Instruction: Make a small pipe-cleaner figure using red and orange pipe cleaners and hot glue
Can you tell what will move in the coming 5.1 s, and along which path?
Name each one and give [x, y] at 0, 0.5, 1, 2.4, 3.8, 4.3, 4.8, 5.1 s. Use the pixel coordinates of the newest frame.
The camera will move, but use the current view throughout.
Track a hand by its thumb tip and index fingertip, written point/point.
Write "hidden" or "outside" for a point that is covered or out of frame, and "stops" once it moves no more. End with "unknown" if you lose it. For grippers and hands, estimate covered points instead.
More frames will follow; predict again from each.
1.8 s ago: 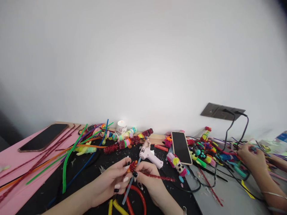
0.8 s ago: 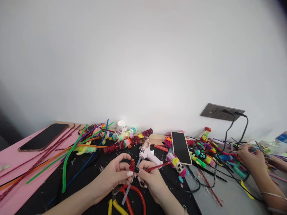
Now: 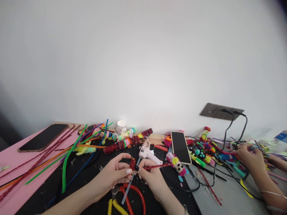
red and orange pipe-cleaner figure: [133, 165] [133, 164] [132, 163] [122, 153] [120, 152] [122, 157] [132, 164] [132, 163]
left hand: [134, 169]/[132, 159] [133, 166]/[131, 158] [131, 165]/[127, 156] [123, 153]/[123, 142] [122, 151]/[122, 141] [124, 154]/[125, 146] [131, 167]/[135, 161] [130, 160]/[132, 153]
right hand: [135, 166]/[140, 173] [136, 166]/[140, 173] [136, 173]/[134, 181] [140, 164]/[138, 153] [145, 161]/[141, 159] [143, 165]/[144, 151] [141, 168]/[142, 177] [139, 169]/[137, 175]

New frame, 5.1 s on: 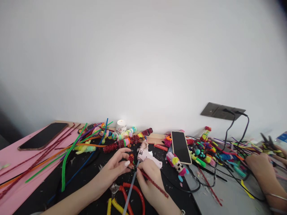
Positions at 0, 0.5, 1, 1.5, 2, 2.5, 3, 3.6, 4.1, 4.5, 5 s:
red and orange pipe-cleaner figure: [131, 162] [130, 165] [131, 162] [131, 162] [131, 162] [130, 163] [130, 163] [131, 166] [132, 168] [132, 171] [131, 178]
left hand: [130, 160]/[132, 152] [128, 157]/[130, 151] [127, 158]/[127, 149] [126, 156]/[127, 148] [126, 157]/[125, 149] [125, 156]/[125, 149] [127, 155]/[127, 148] [129, 158]/[131, 150] [130, 161]/[132, 151] [132, 164]/[133, 151] [132, 169]/[133, 147]
right hand: [139, 169]/[137, 175] [135, 172]/[133, 178] [136, 171]/[134, 177] [136, 171]/[133, 178] [135, 172]/[133, 178] [135, 172]/[132, 179] [136, 172]/[134, 179] [139, 169]/[136, 174] [141, 166]/[138, 172] [139, 164]/[139, 169] [133, 171]/[138, 173]

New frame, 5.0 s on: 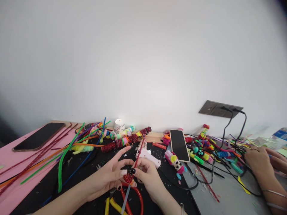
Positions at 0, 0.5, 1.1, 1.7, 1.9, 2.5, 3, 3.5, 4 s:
red and orange pipe-cleaner figure: [129, 177] [130, 184] [132, 178] [129, 166] [130, 167] [130, 171] [130, 173] [130, 175] [128, 172]
left hand: [130, 169]/[131, 146] [131, 178]/[128, 145] [132, 174]/[124, 143] [128, 161]/[122, 139] [128, 161]/[121, 141] [130, 165]/[124, 142] [129, 167]/[124, 141] [130, 168]/[125, 142] [130, 166]/[127, 144]
right hand: [130, 171]/[136, 172] [126, 176]/[129, 173] [133, 170]/[133, 169] [132, 172]/[132, 158] [132, 172]/[129, 157] [132, 173]/[125, 167] [133, 176]/[125, 173] [131, 181]/[127, 176] [131, 169]/[129, 174]

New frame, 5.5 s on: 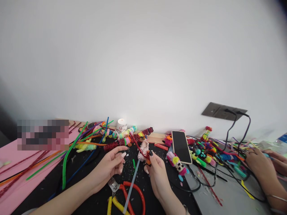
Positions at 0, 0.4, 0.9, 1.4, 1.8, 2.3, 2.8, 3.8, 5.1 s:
red and orange pipe-cleaner figure: [148, 157] [147, 157] [147, 157] [147, 157] [147, 157] [145, 158] [138, 164] [138, 167] [127, 156]
left hand: [127, 153]/[127, 148] [127, 151]/[129, 150] [128, 154]/[128, 149] [127, 154]/[127, 148] [127, 153]/[127, 146] [126, 151]/[130, 151] [129, 169]/[132, 165] [131, 171]/[136, 172] [127, 155]/[126, 153]
right hand: [150, 152]/[145, 157] [150, 153]/[144, 156] [150, 153]/[144, 155] [149, 153]/[144, 155] [149, 153]/[144, 156] [147, 154]/[141, 156] [140, 159]/[137, 166] [140, 159]/[137, 163] [148, 155]/[149, 168]

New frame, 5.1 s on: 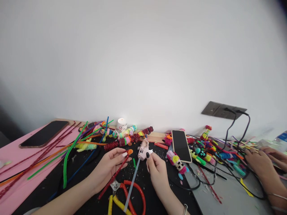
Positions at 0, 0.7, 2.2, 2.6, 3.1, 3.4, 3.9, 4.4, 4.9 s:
red and orange pipe-cleaner figure: [127, 155] [125, 154] [124, 154] [124, 154] [124, 154] [124, 155] [123, 152] [129, 161] [131, 165]
left hand: [128, 154]/[126, 152] [126, 150]/[124, 149] [123, 150]/[121, 150] [123, 150]/[121, 150] [123, 151]/[121, 151] [124, 151]/[122, 151] [122, 149]/[120, 149] [128, 159]/[128, 158] [128, 161]/[127, 160]
right hand: [148, 154]/[149, 167] [151, 158]/[149, 149] [142, 163]/[138, 158] [142, 161]/[139, 157] unknown

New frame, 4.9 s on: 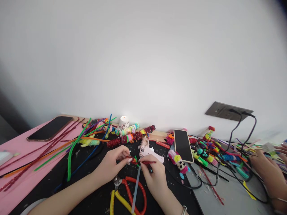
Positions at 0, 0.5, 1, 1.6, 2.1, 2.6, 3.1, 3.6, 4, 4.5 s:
red and orange pipe-cleaner figure: [133, 162] [133, 163] [134, 166] [135, 168] [136, 169] [137, 162] [133, 164] [132, 159] [132, 159] [134, 164]
left hand: [131, 158]/[129, 157] [131, 161]/[129, 163] [130, 164]/[130, 167] [130, 166]/[130, 170] [132, 168]/[132, 171] [133, 163]/[133, 157] [132, 159]/[126, 170] [131, 158]/[128, 169] [131, 160]/[128, 169] [131, 167]/[127, 173]
right hand: [143, 162]/[139, 163] [144, 161]/[140, 162] [145, 158]/[145, 165] [144, 157]/[147, 164] [144, 157]/[146, 163] [145, 157]/[145, 161] [144, 164]/[139, 164] [143, 166]/[139, 164] [143, 165]/[138, 166] [144, 163]/[139, 167]

